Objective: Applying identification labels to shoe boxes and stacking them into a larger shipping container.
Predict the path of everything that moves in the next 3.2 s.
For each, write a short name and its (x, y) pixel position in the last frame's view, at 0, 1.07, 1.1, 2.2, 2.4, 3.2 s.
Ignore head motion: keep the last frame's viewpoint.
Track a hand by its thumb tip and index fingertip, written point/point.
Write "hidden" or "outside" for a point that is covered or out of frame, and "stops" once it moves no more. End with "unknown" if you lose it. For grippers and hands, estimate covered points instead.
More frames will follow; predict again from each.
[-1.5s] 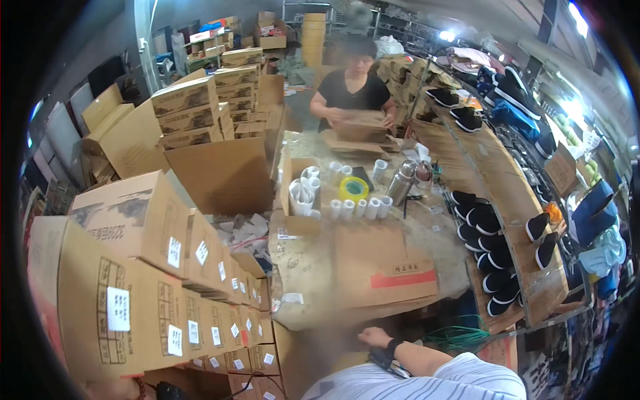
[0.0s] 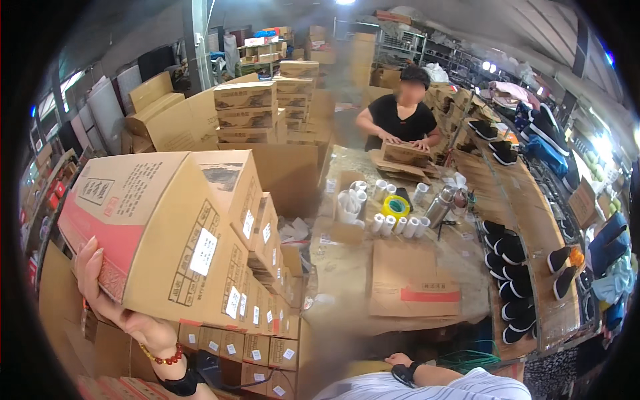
brown shoe box with red stripe and white label: (155, 230) (135, 238) (132, 241) (123, 261) (130, 256) (153, 241)
left hand: (128, 331)/(89, 246) (146, 327)/(95, 250) (147, 330)/(94, 250) (146, 342)/(92, 248) unknown
right hand: (383, 359)/(387, 361) (382, 360)/(385, 361) (382, 360)/(385, 361) (382, 364)/(385, 364) (383, 364)/(385, 365) (339, 345)/(337, 350)

